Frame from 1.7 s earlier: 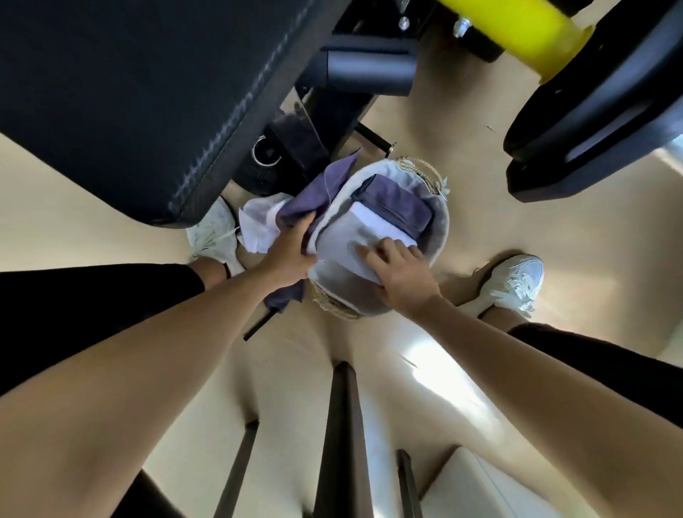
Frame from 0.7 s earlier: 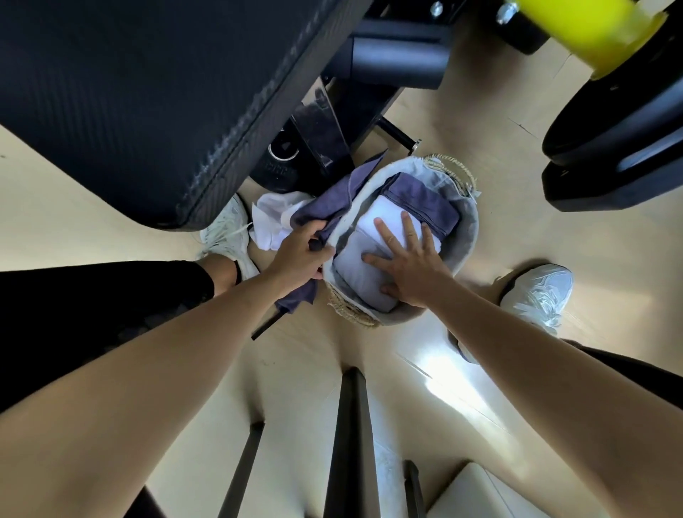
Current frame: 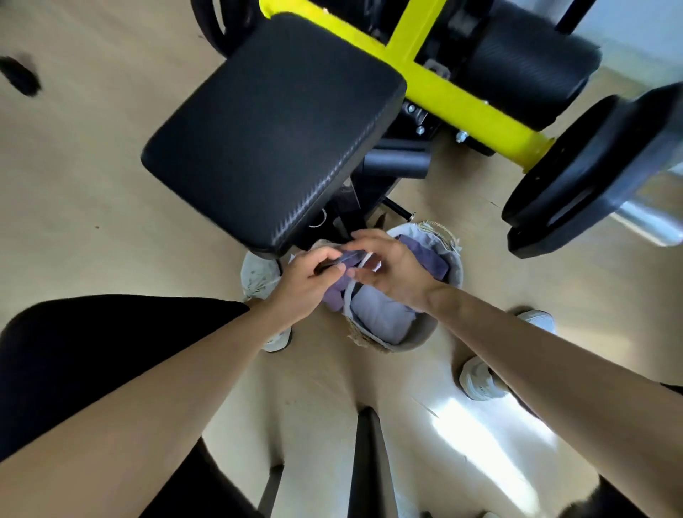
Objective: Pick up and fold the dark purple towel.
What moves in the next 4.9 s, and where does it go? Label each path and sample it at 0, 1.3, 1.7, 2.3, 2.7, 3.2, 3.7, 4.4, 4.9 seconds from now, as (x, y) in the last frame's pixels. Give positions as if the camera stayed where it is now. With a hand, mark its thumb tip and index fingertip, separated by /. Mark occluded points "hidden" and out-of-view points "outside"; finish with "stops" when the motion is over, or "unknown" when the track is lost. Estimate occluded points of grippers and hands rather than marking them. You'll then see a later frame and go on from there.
dark purple towel with loop: (341, 272) (356, 401) (380, 388) (393, 497) (420, 416) (441, 350) (432, 296) (456, 213) (443, 224)
left hand: (339, 267)/(343, 271) (255, 291)/(264, 298) (304, 318)/(311, 329) (383, 424)/(375, 421) (357, 380)/(332, 414) (368, 300)/(386, 308) (430, 232)/(437, 241) (435, 172)/(435, 179) (442, 188)/(457, 181)
right hand: (353, 273)/(348, 250) (496, 395)/(491, 393) (495, 365)/(495, 356) (400, 420)/(397, 422) (517, 348)/(511, 356) (545, 298)/(537, 294) (452, 236)/(449, 235) (500, 176)/(501, 164) (468, 190)/(465, 177)

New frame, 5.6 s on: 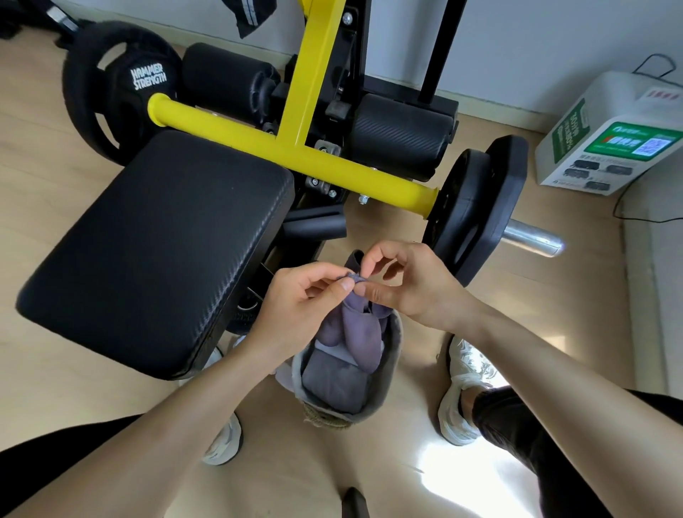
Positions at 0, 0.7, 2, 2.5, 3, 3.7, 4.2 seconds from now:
dark purple towel with loop: (355, 320) (340, 277) (375, 259) (359, 255) (359, 288) (349, 282) (355, 266)
left hand: (345, 282)/(356, 276) (278, 226)/(291, 235) (277, 230)/(287, 222) (285, 229)/(289, 227) (342, 263)/(344, 256) (329, 259)/(333, 251) (305, 255)/(309, 247)
right hand: (356, 288)/(365, 279) (415, 267)/(400, 264) (488, 206)/(489, 194) (435, 215)/(445, 221) (364, 261)/(367, 256) (381, 273)/(384, 230) (393, 237)/(395, 229)

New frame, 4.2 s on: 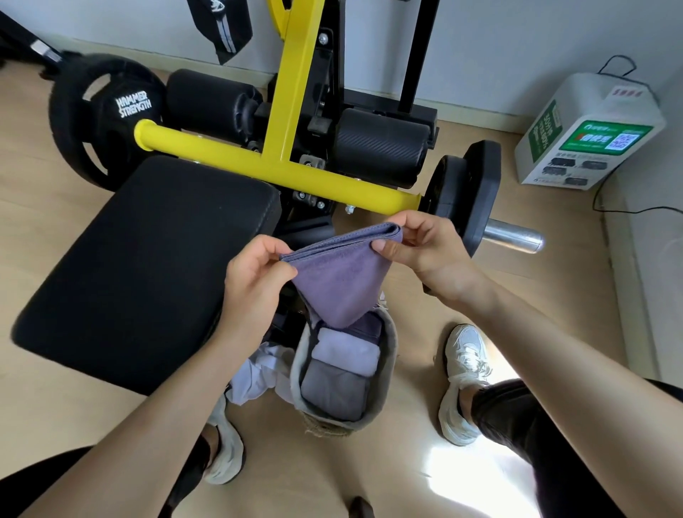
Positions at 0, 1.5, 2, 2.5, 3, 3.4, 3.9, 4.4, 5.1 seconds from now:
dark purple towel with loop: (341, 276) (317, 266) (329, 251) (354, 276) (350, 295) (335, 278) (325, 283) (330, 279) (323, 289)
left hand: (292, 267)/(296, 259) (237, 215)/(245, 221) (222, 218)/(227, 221) (311, 261)/(311, 243) (337, 281)/(337, 263) (322, 266)/(317, 255) (295, 246)/(302, 237) (308, 262)/(322, 248) (283, 243)/(287, 248)
right hand: (376, 245)/(377, 238) (402, 296)/(403, 292) (435, 221)/(436, 231) (396, 235)/(400, 241) (356, 262)/(356, 257) (361, 265)/(345, 253) (370, 258)/(379, 256) (354, 290)/(354, 225) (373, 282)/(340, 252)

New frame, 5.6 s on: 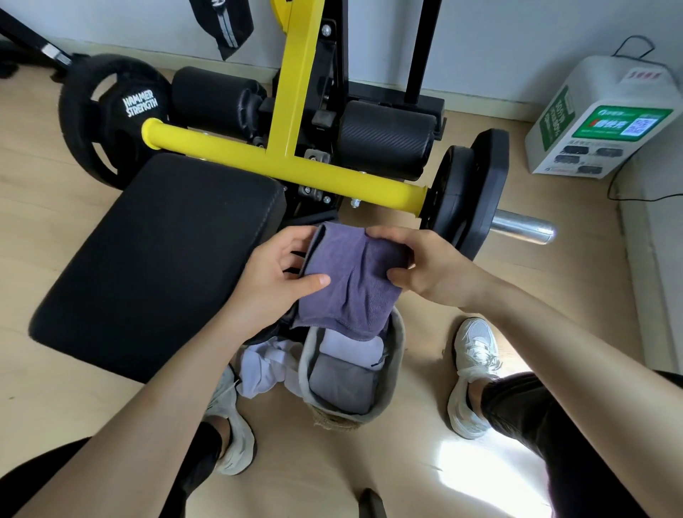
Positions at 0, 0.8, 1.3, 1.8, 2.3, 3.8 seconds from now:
dark purple towel with loop: (350, 280) (358, 272) (371, 250) (353, 251) (328, 294) (347, 384)
left hand: (324, 281)/(323, 236) (343, 286)/(340, 245) (318, 273)/(314, 266) (301, 244)/(310, 265) (316, 266)/(319, 265) (322, 370)/(318, 377)
right hand: (392, 274)/(369, 229) (374, 259)/(370, 233) (406, 226)/(405, 216) (385, 268)/(367, 245) (360, 318)/(340, 326) (379, 383)/(362, 368)

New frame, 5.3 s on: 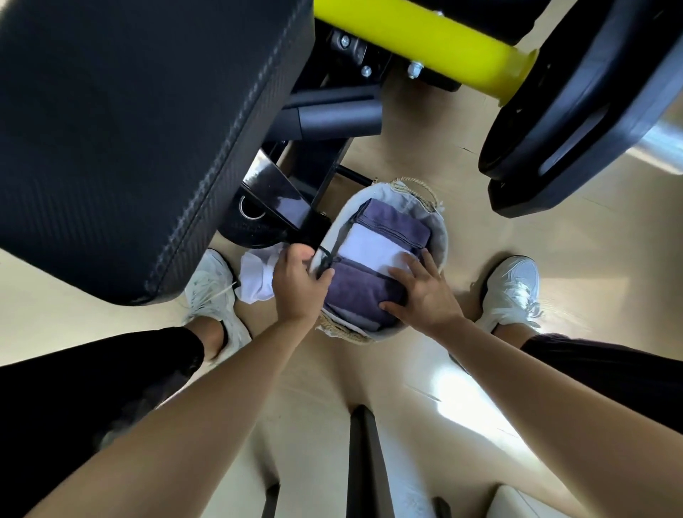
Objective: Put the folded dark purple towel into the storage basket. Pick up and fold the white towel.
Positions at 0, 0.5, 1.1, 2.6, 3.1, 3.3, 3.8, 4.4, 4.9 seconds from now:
dark purple towel with loop: (362, 293) (381, 296) (380, 296) (365, 331) stops
white towel: (259, 273) (259, 273) (259, 273) (283, 283) (257, 446) outside outside (301, 442) (272, 484)
left hand: (331, 274)/(313, 259) (382, 298)/(374, 268) (374, 292)/(372, 264) (283, 294)/(276, 277) (239, 420)/(246, 410) outside outside/(267, 473) (275, 462)/(304, 408) (178, 404)/(134, 494)
right hand: (383, 311)/(390, 274) (383, 307)/(431, 239) (386, 296)/(426, 233) (347, 343)/(355, 303) (306, 350)/(267, 300) (297, 441)/(257, 442) outside (388, 388)/(360, 382) (364, 418)/(396, 411)

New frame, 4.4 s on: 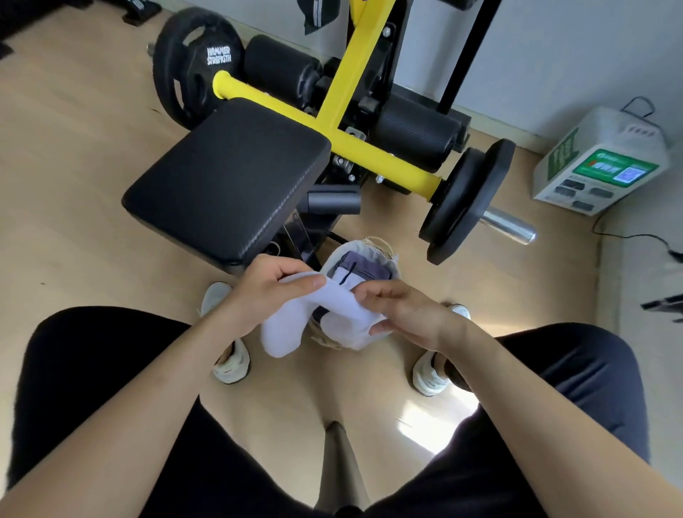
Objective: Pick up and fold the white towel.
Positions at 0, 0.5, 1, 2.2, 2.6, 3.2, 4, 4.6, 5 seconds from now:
white towel: (320, 308) (309, 316) (319, 273) (324, 317) (339, 288) (341, 313) (342, 284) (348, 298) (349, 303)
left hand: (322, 277)/(325, 284) (292, 258)/(277, 282) (215, 212)/(210, 242) (317, 281)/(309, 289) (319, 281)/(333, 273) (330, 286)/(329, 289) (320, 238)/(327, 237) (340, 266)/(347, 258) (344, 269)/(350, 263)
right hand: (358, 294)/(345, 300) (347, 304)/(361, 310) (412, 299)/(420, 303) (371, 301)/(381, 306) (373, 278)/(373, 270) (372, 273)/(373, 275) (401, 260)/(390, 250) (364, 269)/(363, 268) (357, 268)/(363, 268)

